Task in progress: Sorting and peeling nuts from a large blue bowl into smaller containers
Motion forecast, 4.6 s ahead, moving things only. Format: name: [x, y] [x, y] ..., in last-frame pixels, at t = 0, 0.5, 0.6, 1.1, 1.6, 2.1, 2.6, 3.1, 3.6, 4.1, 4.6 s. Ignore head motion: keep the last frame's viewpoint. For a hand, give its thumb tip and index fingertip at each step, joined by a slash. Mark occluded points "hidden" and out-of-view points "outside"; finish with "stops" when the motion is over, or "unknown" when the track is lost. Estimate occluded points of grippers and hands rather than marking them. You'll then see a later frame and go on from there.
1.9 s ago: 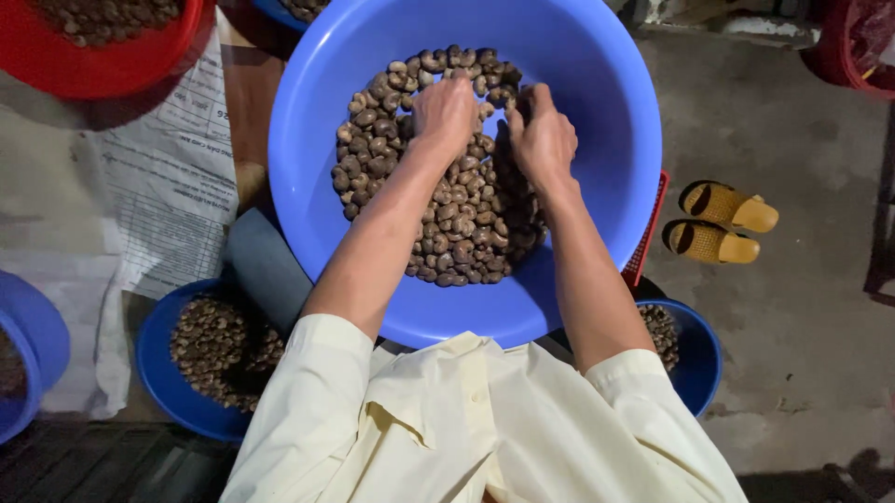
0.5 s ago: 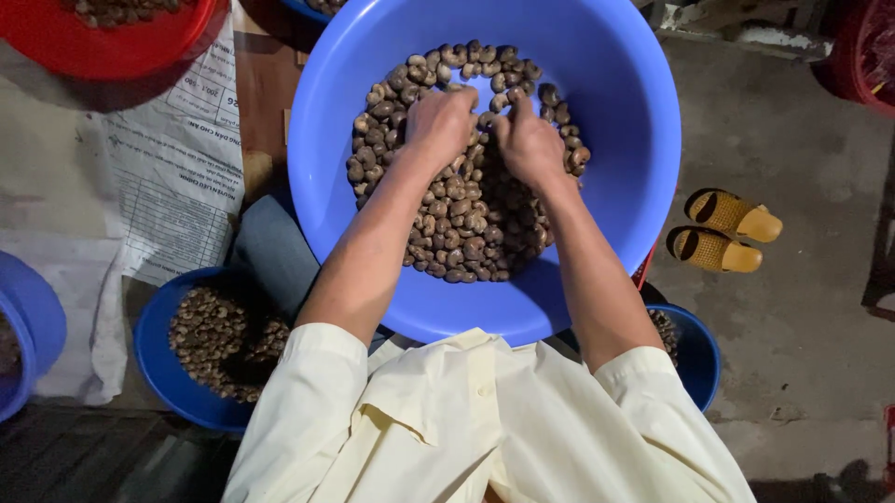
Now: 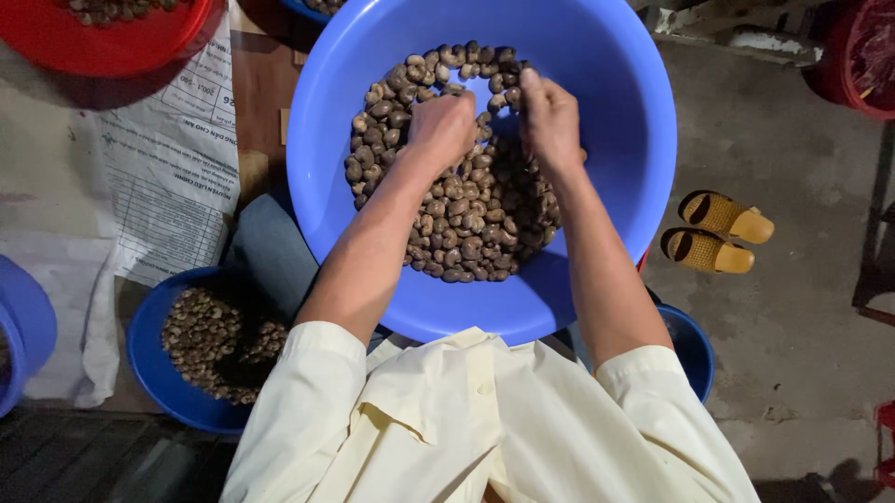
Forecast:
handful of brown cashew nuts: hidden hidden hidden [535, 112] [514, 104] hidden hidden hidden hidden hidden [536, 109]
small bunch of brown cashew nuts: hidden [440, 79] [441, 76] [447, 84] [454, 96] hidden hidden hidden hidden hidden hidden
left hand: [463, 120]/[469, 119] [448, 45]/[458, 60] [444, 43]/[459, 57] [449, 50]/[463, 59] [459, 77]/[469, 80] [467, 86]/[458, 66] [473, 88]/[473, 93] [462, 75]/[465, 83] [453, 72]/[455, 82] [460, 79]/[451, 92] [475, 105]/[476, 95]
right hand: [525, 73]/[523, 107] [497, 118]/[501, 92] [500, 120]/[503, 97] [534, 93]/[529, 92] [514, 53]/[517, 83] [491, 95]/[505, 88] [512, 89]/[508, 96] [512, 88]/[524, 79] [489, 91]/[481, 75] [480, 84]/[485, 70] [549, 78]/[542, 87]

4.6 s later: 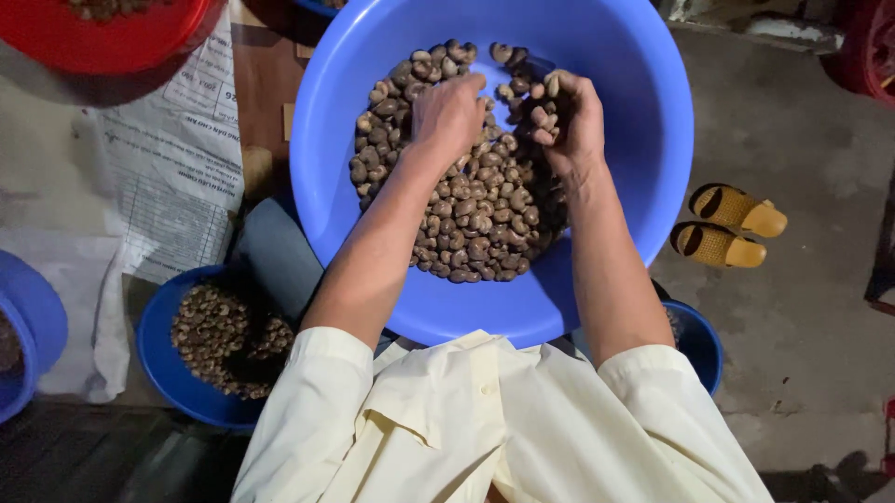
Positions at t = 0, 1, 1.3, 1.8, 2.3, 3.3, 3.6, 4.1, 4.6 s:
handful of brown cashew nuts: [547, 109] hidden hidden [579, 123] [532, 194] [528, 283] [594, 279] [675, 336] [663, 353]
left hand: [483, 103]/[485, 93] [475, 120]/[490, 105] [480, 114]/[494, 96] [496, 111]/[496, 104] [476, 132]/[478, 92] [533, 279]/[550, 255] [496, 278]/[501, 248] [487, 271]/[488, 249] [527, 222]/[534, 205]
right hand: [561, 77]/[554, 86] [527, 79]/[545, 83] [538, 108]/[561, 107] [595, 81]/[585, 116] [549, 158]/[527, 171] [532, 215]/[511, 234] [634, 243]/[588, 247] [704, 330]/[686, 323] [699, 361]/[679, 364]

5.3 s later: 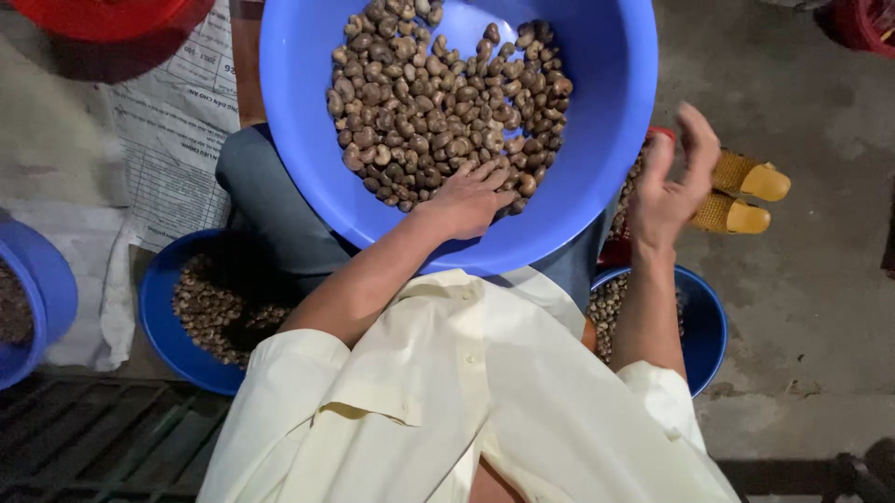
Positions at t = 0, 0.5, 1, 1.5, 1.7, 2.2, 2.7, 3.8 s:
left hand: [488, 210]/[513, 196] [484, 185]/[492, 188] [484, 186]/[486, 187] [479, 169]/[474, 175] [474, 160]/[475, 158] [441, 121]/[442, 109] [389, 95]/[375, 54] [393, 106]/[389, 92]
right hand: [659, 138]/[681, 112] [529, 138]/[523, 99] [523, 131]/[528, 111] [557, 82]/[552, 72] [560, 94]/[556, 83] [461, 146]/[465, 111] [379, 125]/[380, 65] [427, 151]/[426, 117]

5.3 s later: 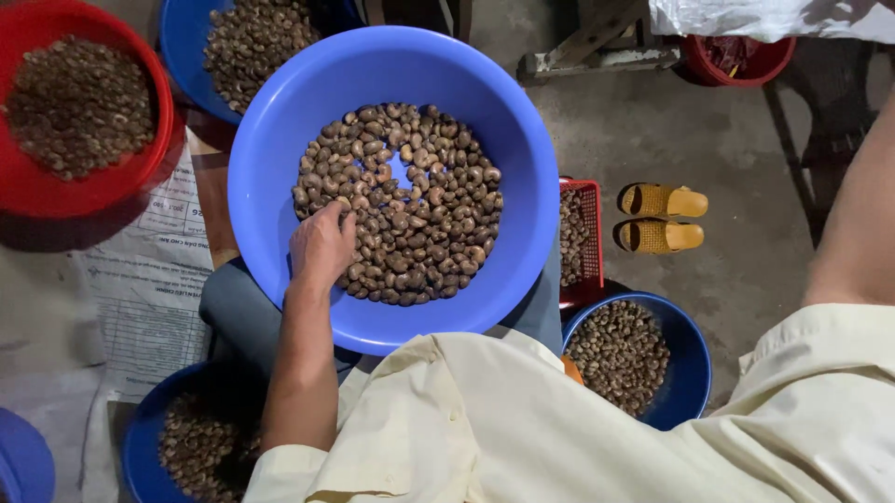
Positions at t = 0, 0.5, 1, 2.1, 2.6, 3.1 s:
small gray peeling knife: hidden hidden hidden hidden [296, 199] [363, 229]
left hand: [348, 213]/[345, 210] [352, 214]/[347, 208] [355, 210]/[351, 199] [341, 198]/[343, 177] [308, 197]/[300, 182] [387, 217]/[387, 210]

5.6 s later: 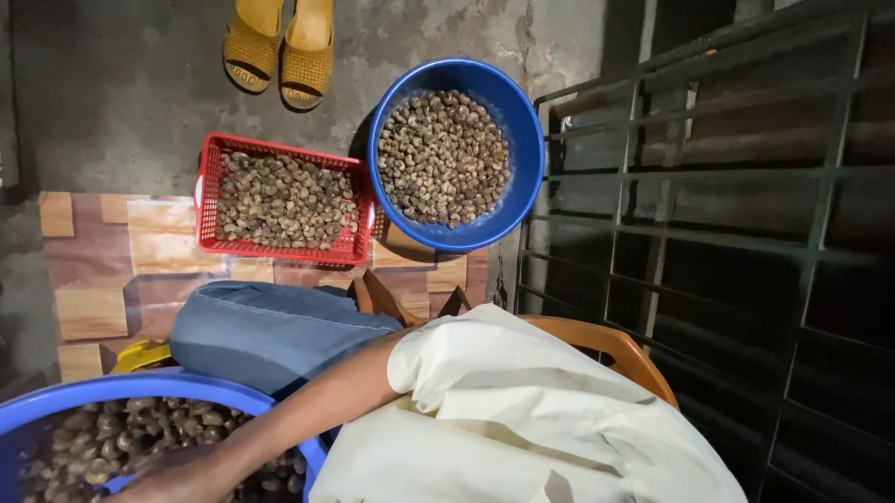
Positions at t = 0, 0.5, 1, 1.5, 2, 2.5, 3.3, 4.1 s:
large blue plastic basin: [140, 482] [140, 482] [140, 482] [140, 482] [140, 482] [140, 482] [140, 482] outside
right hand: outside outside [163, 480]/[143, 467] [393, 164]/[408, 144] [165, 458]/[137, 474] [181, 428]/[158, 433] outside [156, 296]/[132, 282]

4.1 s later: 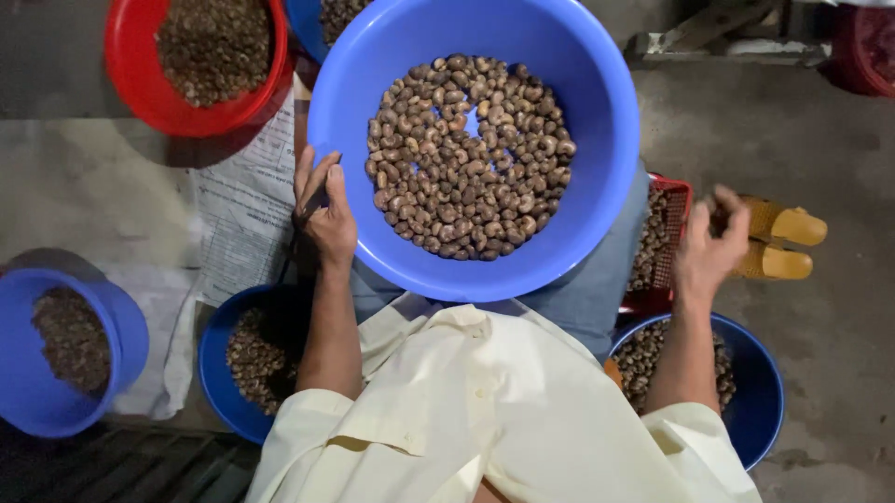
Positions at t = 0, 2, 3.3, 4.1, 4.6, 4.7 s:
large blue plastic basin: [474, 140] [448, 252] [450, 258] stops
small gray peeling knife: [310, 204] [233, 273] [225, 293] [378, 314] [345, 345] [347, 347]
single brown cashew nut: hidden hidden hidden hidden [427, 276] [416, 318]
left hand: [331, 173]/[334, 156] [241, 255]/[255, 241] [244, 274]/[262, 257] [402, 306]/[400, 275] [391, 333]/[393, 307] [397, 338]/[408, 306]
right hand: [707, 204]/[717, 190] [668, 249]/[668, 263] [633, 255]/[642, 232] [472, 259]/[463, 247] [432, 291]/[427, 273] [420, 316]/[411, 294]

